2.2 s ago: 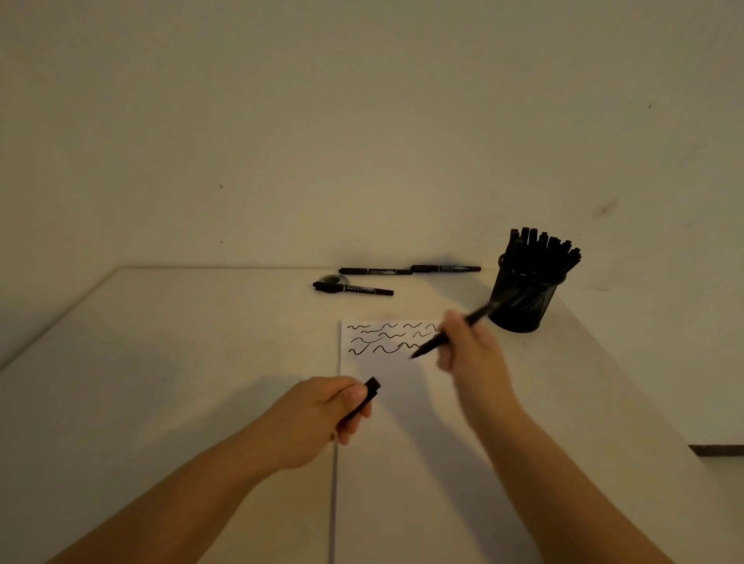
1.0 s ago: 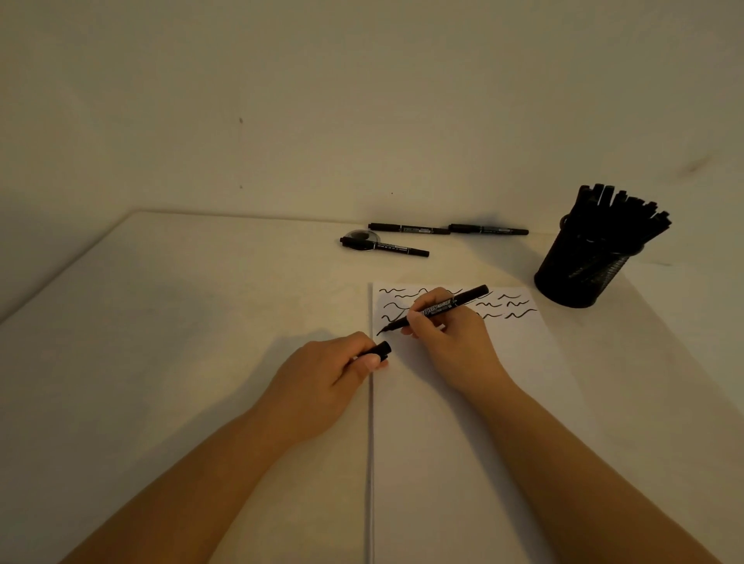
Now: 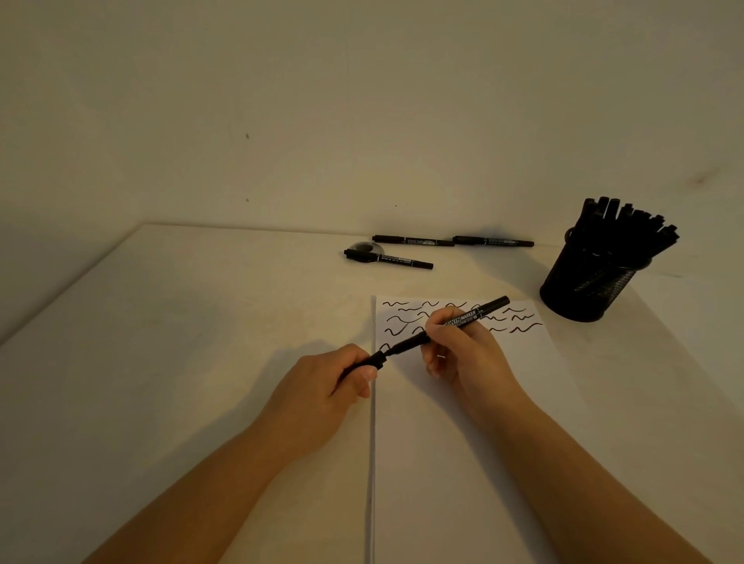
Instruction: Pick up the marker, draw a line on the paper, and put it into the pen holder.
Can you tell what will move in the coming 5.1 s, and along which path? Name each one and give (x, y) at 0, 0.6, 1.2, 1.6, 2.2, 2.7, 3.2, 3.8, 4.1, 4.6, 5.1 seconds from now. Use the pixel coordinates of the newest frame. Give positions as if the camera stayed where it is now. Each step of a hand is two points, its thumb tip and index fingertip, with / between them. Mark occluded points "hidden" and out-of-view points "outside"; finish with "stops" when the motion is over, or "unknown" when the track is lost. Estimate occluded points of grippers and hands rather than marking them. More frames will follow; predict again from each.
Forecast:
black marker: (449, 326) (413, 341) (407, 341) (401, 332) (447, 309) (676, 205) (631, 222) hidden hidden hidden hidden
black marker: (388, 259) (388, 259) (388, 259) (388, 259) (388, 259) (391, 260) (395, 265) (447, 244) (480, 254) (483, 321) (526, 301)
left hand: (369, 366)/(373, 381) (373, 367)/(376, 379) (363, 357)/(369, 379) (349, 339)/(359, 354) (430, 273)/(439, 265) (377, 255)/(381, 246) (382, 263)/(375, 260) (427, 261)/(435, 266) (452, 274)/(467, 282) (449, 340)/(450, 328) (393, 359)/(399, 386)
right hand: (425, 327)/(425, 333) (397, 342)/(395, 344) (418, 321)/(419, 336) (417, 319)/(414, 327) (439, 321)/(434, 313) (652, 217)/(661, 206) (620, 234)/(682, 156) (602, 252)/(614, 214) (557, 244)/(544, 241) (483, 298)/(462, 317) (498, 293)/(493, 300)

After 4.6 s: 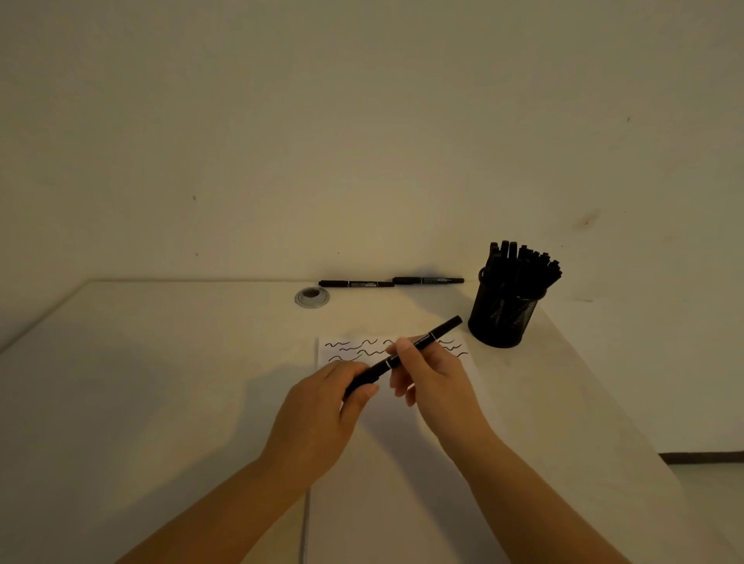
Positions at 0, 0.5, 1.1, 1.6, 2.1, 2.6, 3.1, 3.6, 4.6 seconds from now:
black marker: (402, 356) (441, 335) (403, 357) (444, 343) (410, 360) (372, 379) (373, 377) (360, 362) (514, 233)
left hand: (373, 375)/(376, 364) (325, 398)/(329, 423) (338, 401)/(342, 425) (338, 404)/(342, 425) (342, 404)/(347, 422) (329, 390)/(337, 412) (329, 382)/(330, 423) (328, 355)/(324, 374) (344, 279)/(344, 276)
right hand: (400, 335)/(384, 353) (418, 329)/(414, 335) (381, 360)/(378, 364) (417, 338)/(415, 338) (396, 351)/(386, 365) (357, 380)/(352, 382) (354, 387)/(347, 385) (345, 377)/(355, 368) (510, 230)/(525, 187)

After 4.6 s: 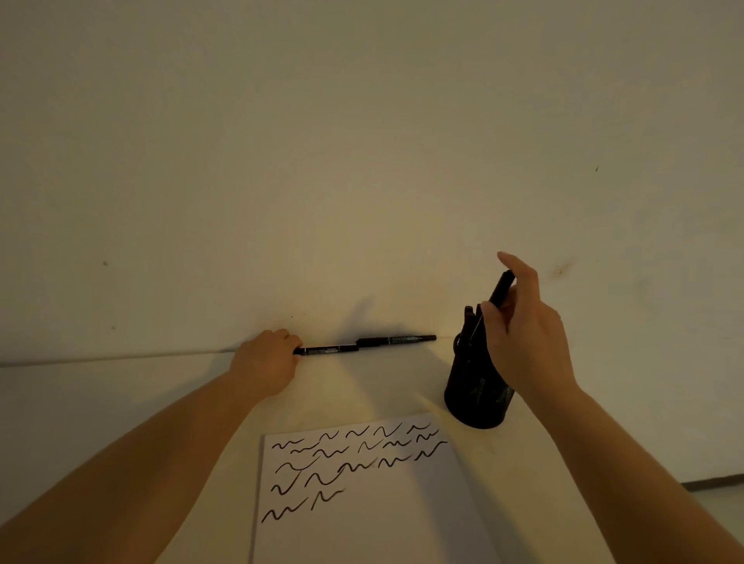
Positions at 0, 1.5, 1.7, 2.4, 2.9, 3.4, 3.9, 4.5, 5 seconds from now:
black marker: (319, 350) (384, 494) (387, 517) (413, 467) (413, 471) (434, 470) (402, 499) (372, 528) (375, 523)
left hand: (297, 348)/(298, 342) (350, 510)/(367, 500) (341, 554)/outside (331, 547)/outside (334, 554)/outside (329, 552)/outside (329, 550)/outside (330, 562)/outside (329, 546)/outside
right hand: (485, 300)/(500, 253) (398, 448)/(377, 476) (358, 488)/(346, 537) (397, 450)/(388, 466) (392, 459)/(385, 478) (412, 452)/(407, 471) (376, 487)/(375, 508) (350, 534)/(340, 533) (347, 537)/(338, 534)

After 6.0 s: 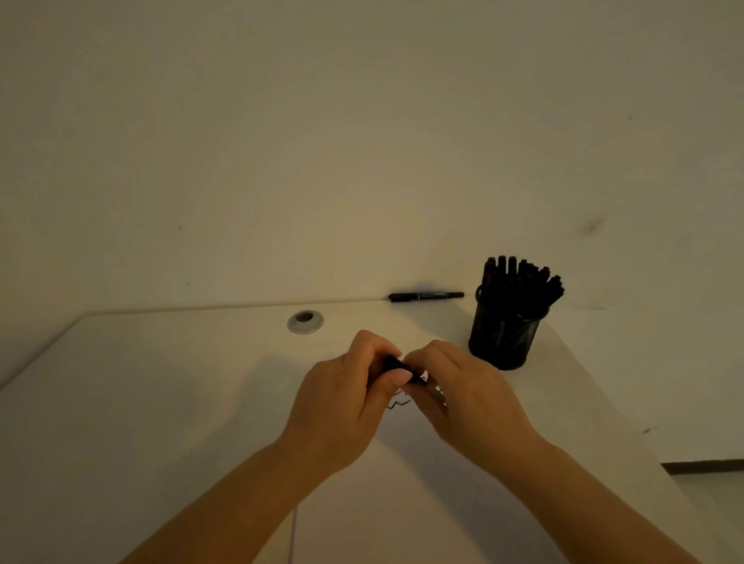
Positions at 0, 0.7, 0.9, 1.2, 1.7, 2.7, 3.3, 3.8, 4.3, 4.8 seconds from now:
black marker: (416, 377) (551, 250) (541, 258) (522, 303) hidden hidden hidden hidden hidden hidden
black marker: (425, 295) (429, 293) (429, 299) (436, 318) (427, 305) (425, 421) (523, 381) (458, 393) (458, 410) (513, 394)
left hand: (409, 368)/(400, 356) (411, 294)/(409, 287) (409, 300)/(405, 295) (419, 315)/(414, 313) (408, 313)/(401, 312) (394, 451)/(406, 484) (342, 469)/(349, 467) (408, 474)/(403, 487) (398, 475)/(400, 496) (399, 474)/(404, 494)
right hand: (400, 386)/(403, 372) (543, 246)/(575, 205) (529, 259)/(559, 212) (506, 305)/(519, 268) (501, 324)/(510, 303) (409, 411)/(389, 434) (501, 363)/(486, 387) (448, 387)/(437, 392) (446, 406)/(442, 414) (486, 390)/(479, 400)

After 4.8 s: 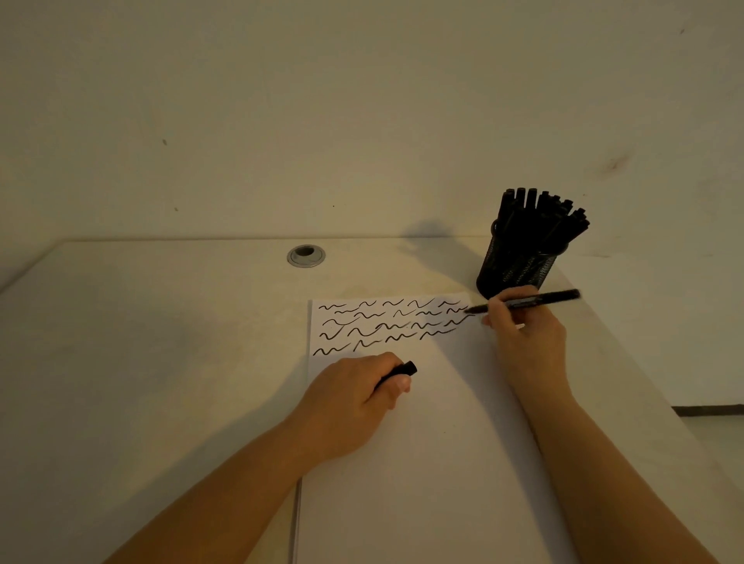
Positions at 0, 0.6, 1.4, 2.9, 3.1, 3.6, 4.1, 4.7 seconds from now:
black marker: (523, 302) (478, 323) (438, 342) (490, 313) (565, 282) (642, 210) (601, 214) (557, 236)
left hand: (405, 371)/(408, 389) (404, 368)/(410, 385) (396, 363)/(397, 387) (493, 293)/(483, 290) (529, 275)/(513, 249) (554, 270)/(483, 214) (574, 250)/(513, 210) (574, 251)/(510, 212)
right hand: (495, 299)/(488, 307) (466, 308)/(454, 324) (414, 346)/(414, 353) (464, 324)/(474, 311) (552, 273)/(567, 249) (655, 192)/(685, 174) (597, 208)/(637, 170) (571, 232)/(567, 215)

